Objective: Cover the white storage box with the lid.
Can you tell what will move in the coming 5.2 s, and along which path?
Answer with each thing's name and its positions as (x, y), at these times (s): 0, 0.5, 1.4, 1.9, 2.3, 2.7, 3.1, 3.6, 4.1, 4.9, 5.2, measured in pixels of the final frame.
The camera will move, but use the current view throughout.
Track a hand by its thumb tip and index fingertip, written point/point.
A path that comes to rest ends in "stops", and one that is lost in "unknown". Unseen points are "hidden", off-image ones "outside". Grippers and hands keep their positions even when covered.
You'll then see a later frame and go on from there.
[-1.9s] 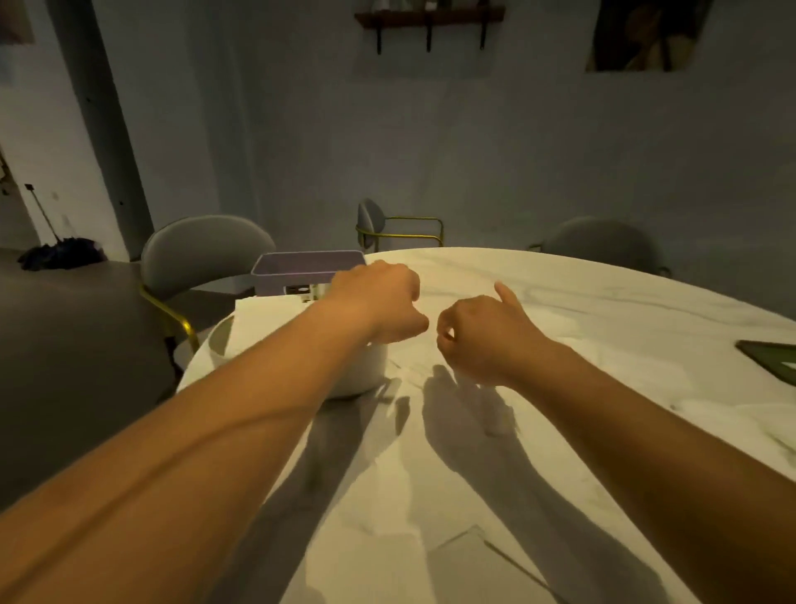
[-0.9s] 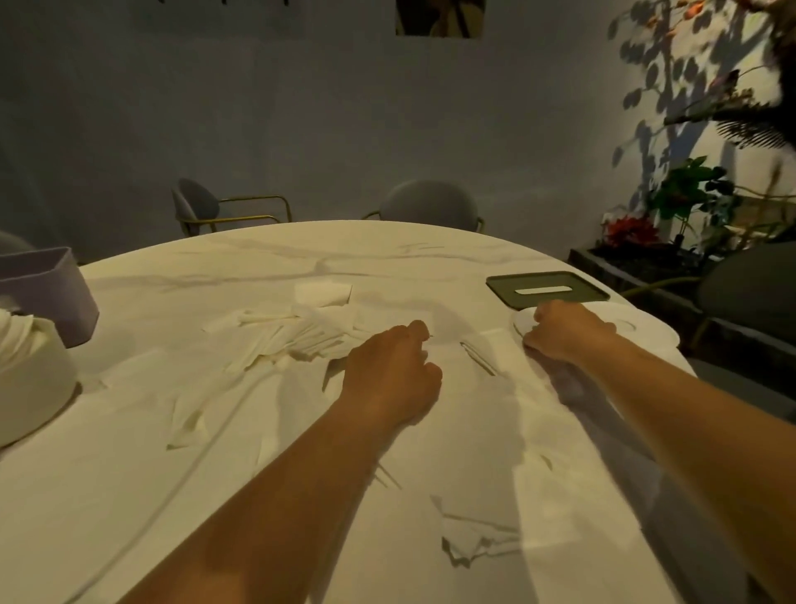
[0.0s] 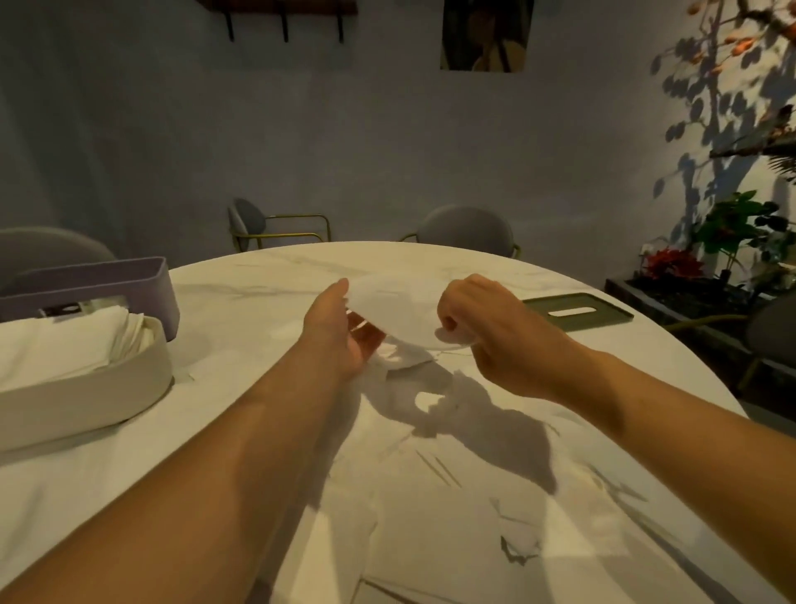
white oval lid with two holes: (404, 311) (275, 307) outside (26, 359) (18, 365) (9, 371) (15, 371) (10, 377) (5, 381) stops
white oval storage box: (75, 392) (75, 392) (75, 392) (75, 392) (82, 411) (89, 430) (86, 431) (72, 440) (61, 447) (55, 451) (48, 452)
left hand: (354, 279)/(366, 287) (226, 309)/(209, 293) outside outside unknown
right hand: (459, 341)/(440, 330) (352, 301)/(356, 280) (145, 298)/(156, 291) unknown

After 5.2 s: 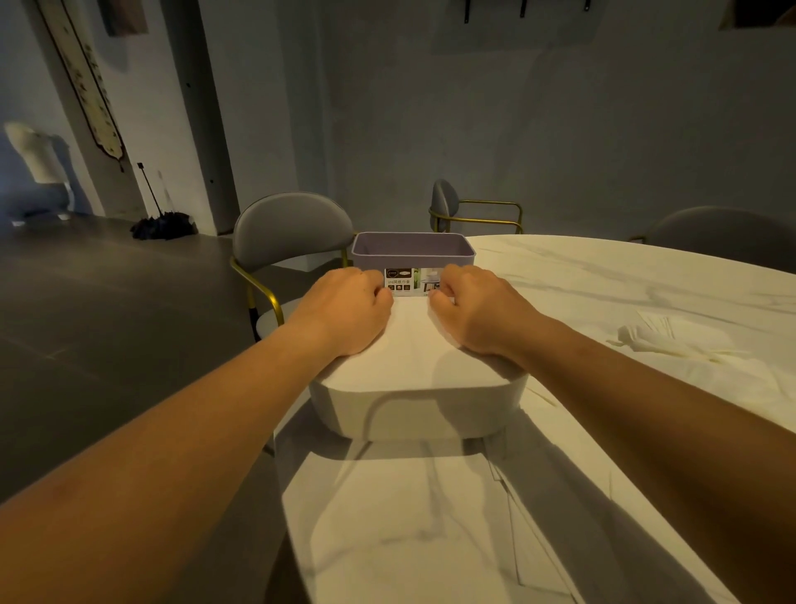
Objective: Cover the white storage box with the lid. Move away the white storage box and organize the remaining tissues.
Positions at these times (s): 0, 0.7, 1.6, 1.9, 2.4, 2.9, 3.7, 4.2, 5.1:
white oval lid with two holes: (414, 342) (414, 347) (401, 346) (412, 344) (422, 298) (453, 300) (528, 305) stops
white oval storage box: (418, 410) (416, 406) (397, 407) (404, 406) (416, 341) (505, 330) stops
purple plastic box with label: (413, 263) (413, 263) (413, 263) (426, 266) (421, 167) (481, 272) (403, 374) (373, 365) (373, 365)
bunch of white tissues: hidden hidden hidden hidden hidden hidden (574, 504) (663, 504) outside
left hand: (391, 285)/(384, 295) (415, 301)/(408, 307) (391, 274)/(393, 243) (391, 279)/(401, 261) (379, 185)/(388, 177) (403, 269)/(424, 260) (381, 376)/(400, 334) (630, 380)/(645, 374) (789, 390)/(781, 397)
right hand: (427, 287)/(436, 292) (413, 304)/(414, 299) (406, 390)/(402, 320) (427, 403)/(405, 325) (443, 350)/(442, 294) (554, 351)/(527, 326) (492, 457)/(496, 407) (601, 461)/(596, 412) outside

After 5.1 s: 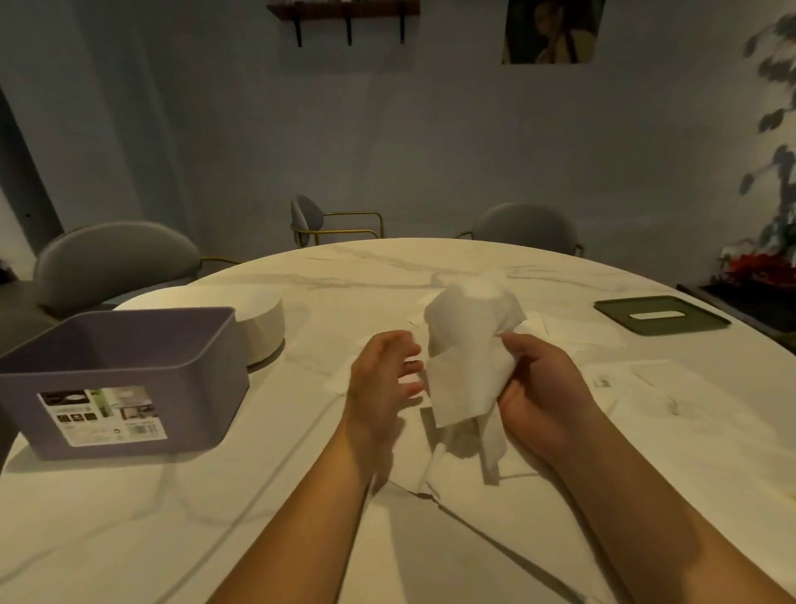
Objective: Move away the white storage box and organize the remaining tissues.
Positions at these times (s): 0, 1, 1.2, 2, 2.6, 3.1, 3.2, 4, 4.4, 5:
bunch of white tissues: (469, 349) (545, 290) (434, 358) (404, 369) (416, 356) (414, 370) (411, 381) (359, 368) (410, 373) (366, 381)
left hand: (416, 332)/(421, 338) (406, 319)/(428, 325) (391, 312)/(456, 326) (357, 323)/(404, 340) (344, 331)/(387, 336) (395, 316)/(440, 327) (383, 314)/(436, 328) (333, 326)/(370, 330) (398, 320)/(435, 340) (343, 311)/(364, 328)
right hand: (490, 338)/(472, 329) (549, 292)/(558, 279) (450, 366)/(421, 340) (411, 371)/(423, 348) (462, 315)/(465, 319) (428, 350)/(409, 344) (409, 379)/(389, 371) (480, 379)/(465, 380) (479, 323)/(476, 324) (468, 456)/(428, 400)

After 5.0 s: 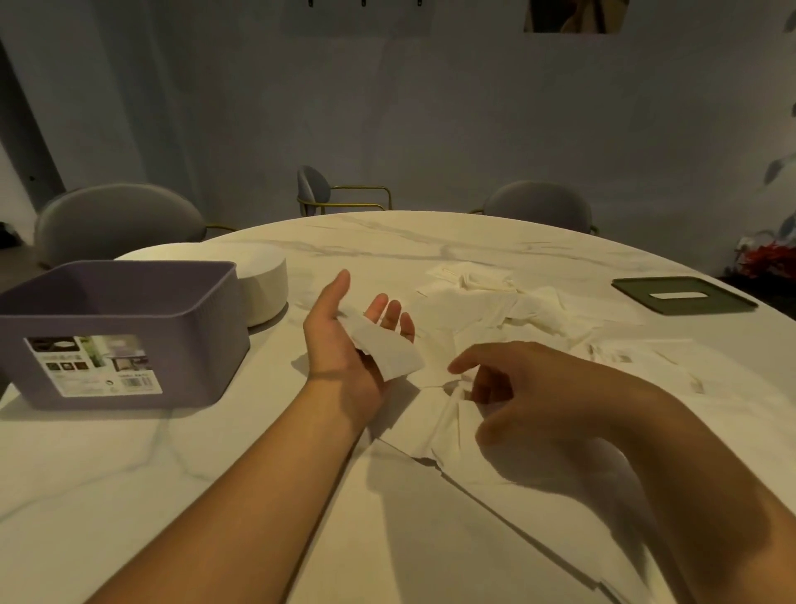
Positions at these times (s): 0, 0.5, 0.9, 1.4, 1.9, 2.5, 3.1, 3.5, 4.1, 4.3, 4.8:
bunch of white tissues: (373, 342) (377, 340) (442, 364) (350, 332) (362, 329) (441, 355) (369, 339) (368, 340) (442, 357) (439, 356) (375, 341)
left hand: (351, 268)/(372, 290) (357, 274)/(400, 302) (437, 288)/(468, 305) (321, 271)/(352, 282) (345, 273)/(379, 286) (445, 294)/(474, 307) (344, 276)/(391, 303) (347, 280)/(394, 305) (415, 278)/(463, 295) (398, 279)/(463, 294) (332, 277)/(396, 297)
right hand: (479, 425)/(438, 365) (557, 309)/(541, 302) (498, 293)/(501, 278) (446, 403)/(421, 387) (506, 329)/(484, 317) (502, 274)/(494, 281) (491, 484)/(430, 411) (476, 408)/(463, 388) (466, 303)/(457, 294) (429, 337)/(424, 313) (438, 402)/(440, 343)

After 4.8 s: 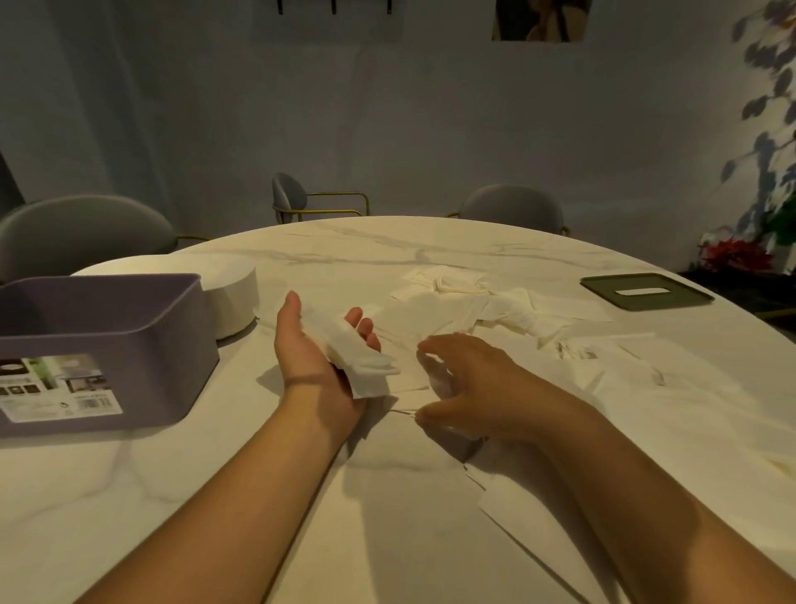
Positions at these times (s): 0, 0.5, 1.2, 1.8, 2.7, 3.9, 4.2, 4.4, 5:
bunch of white tissues: (346, 349) (339, 347) (382, 347) (393, 354) (414, 369) (397, 325) (400, 300) (415, 299) (428, 320)
left hand: (299, 286)/(366, 303) (288, 288)/(330, 295) (351, 278)/(409, 294) (371, 285)/(417, 306) (395, 306)/(444, 312) (373, 299)/(395, 298) (389, 302)/(380, 287) (401, 317)/(391, 299) (364, 308)/(368, 299)
right hand: (411, 407)/(412, 348) (421, 347)/(425, 364) (456, 297)/(440, 303) (484, 285)/(488, 275) (428, 288)/(431, 304) (424, 297)/(421, 306) (430, 321)/(437, 297) (460, 297)/(475, 273) (447, 331)/(454, 300)

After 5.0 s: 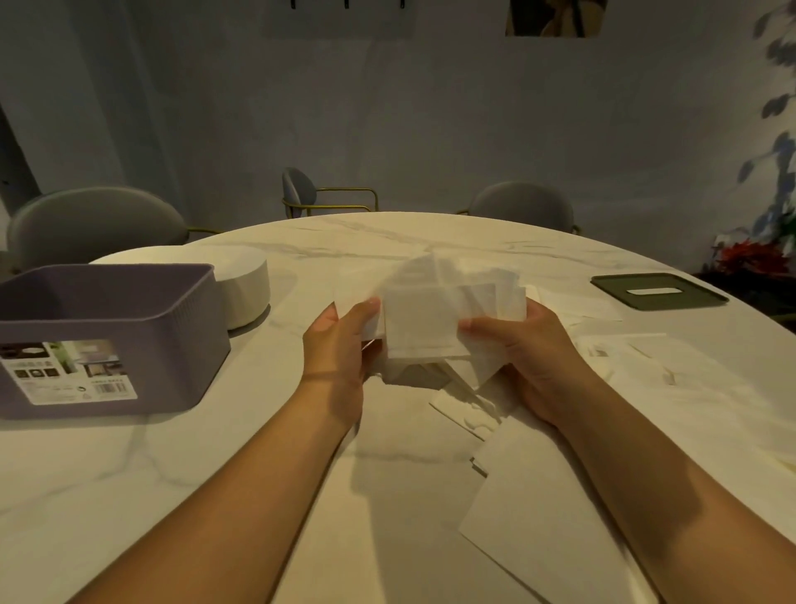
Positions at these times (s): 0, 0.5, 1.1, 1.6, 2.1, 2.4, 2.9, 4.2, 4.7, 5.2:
bunch of white tissues: (438, 314) (419, 301) (442, 314) (452, 292) (445, 321) (451, 324) (448, 329) (459, 348) (448, 368) (444, 362)
left hand: (375, 301)/(379, 292) (336, 274)/(322, 265) (416, 309)/(424, 295) (428, 319)/(375, 267) (429, 341)/(411, 294) (436, 351)/(424, 298) (437, 353)/(434, 313) (434, 363)/(433, 315) (431, 363)/(418, 307) (426, 372)/(418, 335)
right hand: (457, 326)/(465, 295) (473, 322)/(476, 306) (459, 309)/(439, 309) (454, 324)/(454, 271) (458, 313)/(461, 284) (466, 315)/(467, 282) (470, 285)/(467, 285) (579, 256)/(591, 256) (454, 325)/(440, 320) (470, 300)/(454, 314)

